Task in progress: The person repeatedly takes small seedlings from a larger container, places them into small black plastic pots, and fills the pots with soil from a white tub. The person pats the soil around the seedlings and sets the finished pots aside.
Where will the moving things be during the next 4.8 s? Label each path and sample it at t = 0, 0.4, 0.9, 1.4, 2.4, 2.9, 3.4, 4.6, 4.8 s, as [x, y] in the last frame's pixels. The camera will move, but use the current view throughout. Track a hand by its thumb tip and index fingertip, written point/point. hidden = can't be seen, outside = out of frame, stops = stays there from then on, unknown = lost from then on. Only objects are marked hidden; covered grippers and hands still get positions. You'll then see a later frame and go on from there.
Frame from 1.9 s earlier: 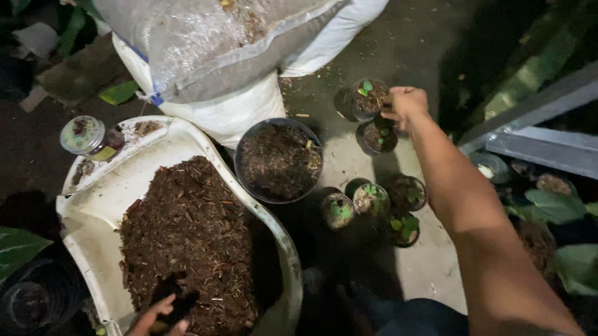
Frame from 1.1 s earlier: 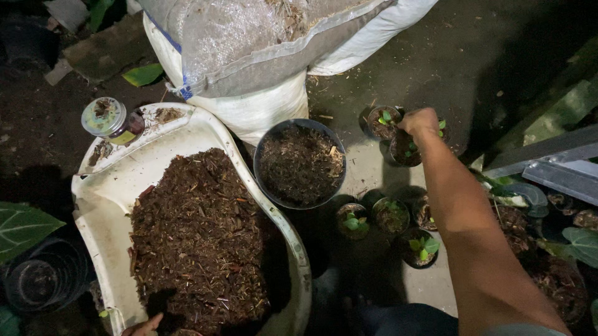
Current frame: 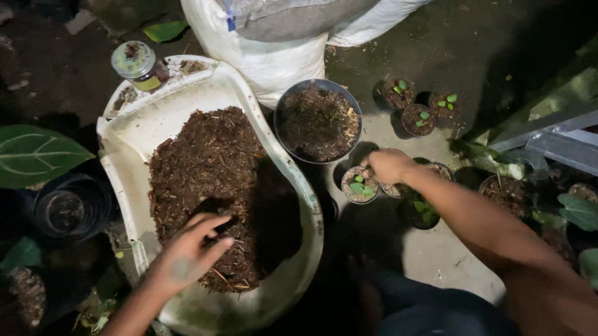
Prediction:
small black plastic pot: [360, 185] [333, 167] [297, 137] [298, 114] [307, 112] [306, 109] [284, 126] [272, 129] [294, 139]
green seedling with rounded leaves: [361, 188] [342, 158] [303, 123] [303, 95] hidden hidden [338, 96] [353, 84] [353, 85]
left hand: [230, 243]/[228, 216] [337, 209]/[333, 152] [307, 158]/[269, 129] [317, 130]/[288, 111] [315, 138]/[287, 104] [316, 126]/[280, 103] [284, 127]/[263, 120] [270, 133]/[240, 116] [299, 150]/[278, 127]
right hand: [368, 179]/[367, 174] [357, 152]/[352, 151] [327, 144]/[321, 137] [317, 139]/[313, 113] [344, 84]/[307, 93] [342, 94]/[320, 94] [324, 116]/[330, 98] [334, 102]/[337, 84] [333, 104]/[335, 85]

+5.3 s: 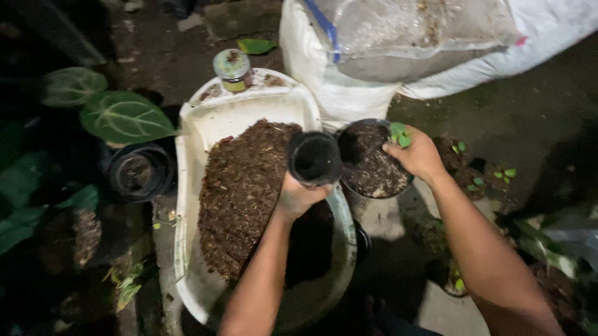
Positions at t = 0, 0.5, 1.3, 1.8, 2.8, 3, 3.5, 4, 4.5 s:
small black plastic pot: [314, 159] [249, 184] [171, 251] [276, 209] [353, 169] [357, 163] [354, 167] [369, 153] [327, 147]
green seedling with rounded leaves: [399, 136] [409, 129] [354, 125] [348, 125] stops
left hand: [331, 188]/[325, 155] [260, 206]/[241, 159] [186, 279]/[166, 233] [281, 239]/[260, 194] [333, 187]/[325, 159] [333, 192]/[325, 160] [340, 184]/[325, 159] [316, 167]/[307, 153] [332, 142]/[322, 125]
right hand: [385, 149]/[395, 134] [391, 146]/[401, 131] [362, 142]/[359, 128] [362, 143]/[363, 118] [376, 164]/[367, 171] [376, 159]/[365, 168] [381, 162]/[370, 171] [394, 149]/[385, 157] [355, 160]/[352, 158]

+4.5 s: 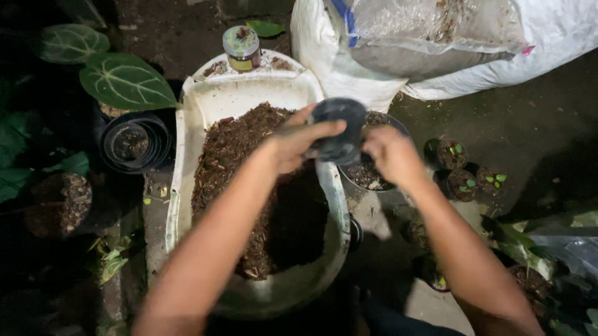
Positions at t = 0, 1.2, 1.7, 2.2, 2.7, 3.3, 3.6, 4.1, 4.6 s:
small black plastic pot: [337, 130] [186, 166] [152, 200] [155, 196] [161, 190] [220, 203] [238, 206] [230, 209] [232, 208]
left hand: [346, 123]/[335, 107] [198, 199]/[141, 153] [171, 219]/[100, 202] [173, 213]/[109, 198] [181, 210]/[115, 193] [223, 227]/[186, 195] [237, 230]/[210, 194] [239, 233]/[205, 197] [238, 236]/[215, 211]
right hand: [363, 146]/[359, 145] [342, 152]/[328, 146] [243, 250]/[237, 247] [232, 215]/[215, 208] [236, 196]/[231, 187] [268, 253]/[243, 239] [260, 215]/[248, 196] [248, 204]/[212, 200] [256, 183]/[251, 176]

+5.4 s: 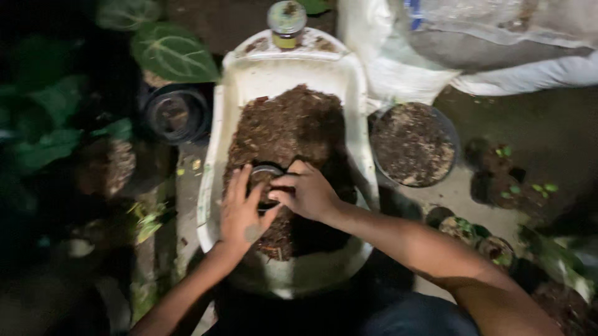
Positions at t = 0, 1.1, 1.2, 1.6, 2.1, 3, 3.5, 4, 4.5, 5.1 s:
green seedling with rounded leaves: hidden [402, 106] [410, 94] [331, 109] [239, 179] [242, 192] [238, 187] [247, 194] [253, 204] [254, 205]
left hand: [276, 206]/[263, 182] [263, 194]/[241, 171] [259, 192]/[242, 172] [268, 183]/[263, 170] [252, 196]/[244, 188] [244, 199]/[243, 192] [240, 194]/[241, 185] [246, 198]/[245, 190] [248, 208]/[245, 199] [247, 207]/[245, 197]
right hand: [274, 197]/[278, 190] [411, 116]/[413, 108] [418, 111]/[418, 106] [341, 133]/[332, 126] [245, 195]/[245, 185] [264, 190]/[258, 179] [320, 233]/[303, 213] [277, 208]/[274, 172] [270, 184]/[246, 169] [247, 189]/[235, 179]

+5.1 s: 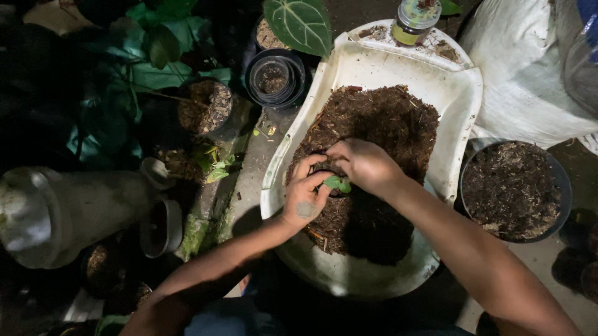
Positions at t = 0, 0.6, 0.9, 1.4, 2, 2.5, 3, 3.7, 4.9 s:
green seedling with rounded leaves: [336, 184] [336, 174] [338, 170] [341, 166] [336, 170] stops
left hand: [329, 184]/[331, 174] [331, 176]/[333, 168] [334, 176]/[336, 168] [333, 172]/[337, 166] [335, 188]/[336, 162] [335, 186]/[338, 165] [337, 177]/[339, 165] [336, 178]/[337, 172] [334, 175]/[332, 168]
right hand: [336, 166]/[329, 153] [364, 174]/[357, 157] [370, 176]/[374, 147] [388, 222]/[376, 198] [378, 197]/[345, 173] [374, 192]/[344, 171] [358, 184]/[352, 182] [368, 181]/[362, 168] [373, 200]/[385, 174]

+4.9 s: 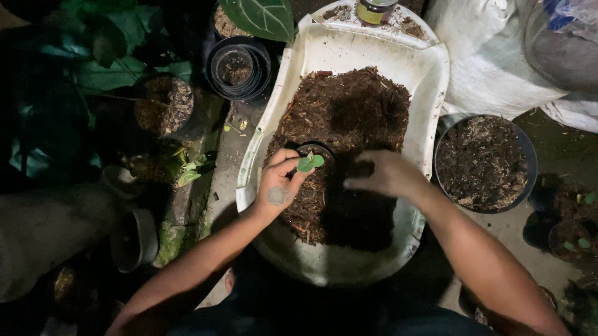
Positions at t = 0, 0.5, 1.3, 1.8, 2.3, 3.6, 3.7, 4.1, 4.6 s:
left hand: [310, 168]/[308, 162] [309, 169]/[308, 161] [306, 173]/[309, 165] [309, 172]/[311, 164] [308, 173]/[303, 153] [310, 164]/[311, 152] [311, 163]/[311, 151] [310, 162]/[311, 151] [298, 169]/[301, 164]
right hand: [352, 189]/[362, 162] [359, 205]/[359, 175] [319, 154]/[304, 126] [312, 156]/[303, 135] [332, 164]/[325, 149] [337, 172]/[333, 146] [337, 171]/[332, 149] [333, 192]/[317, 179] [347, 174]/[344, 162]

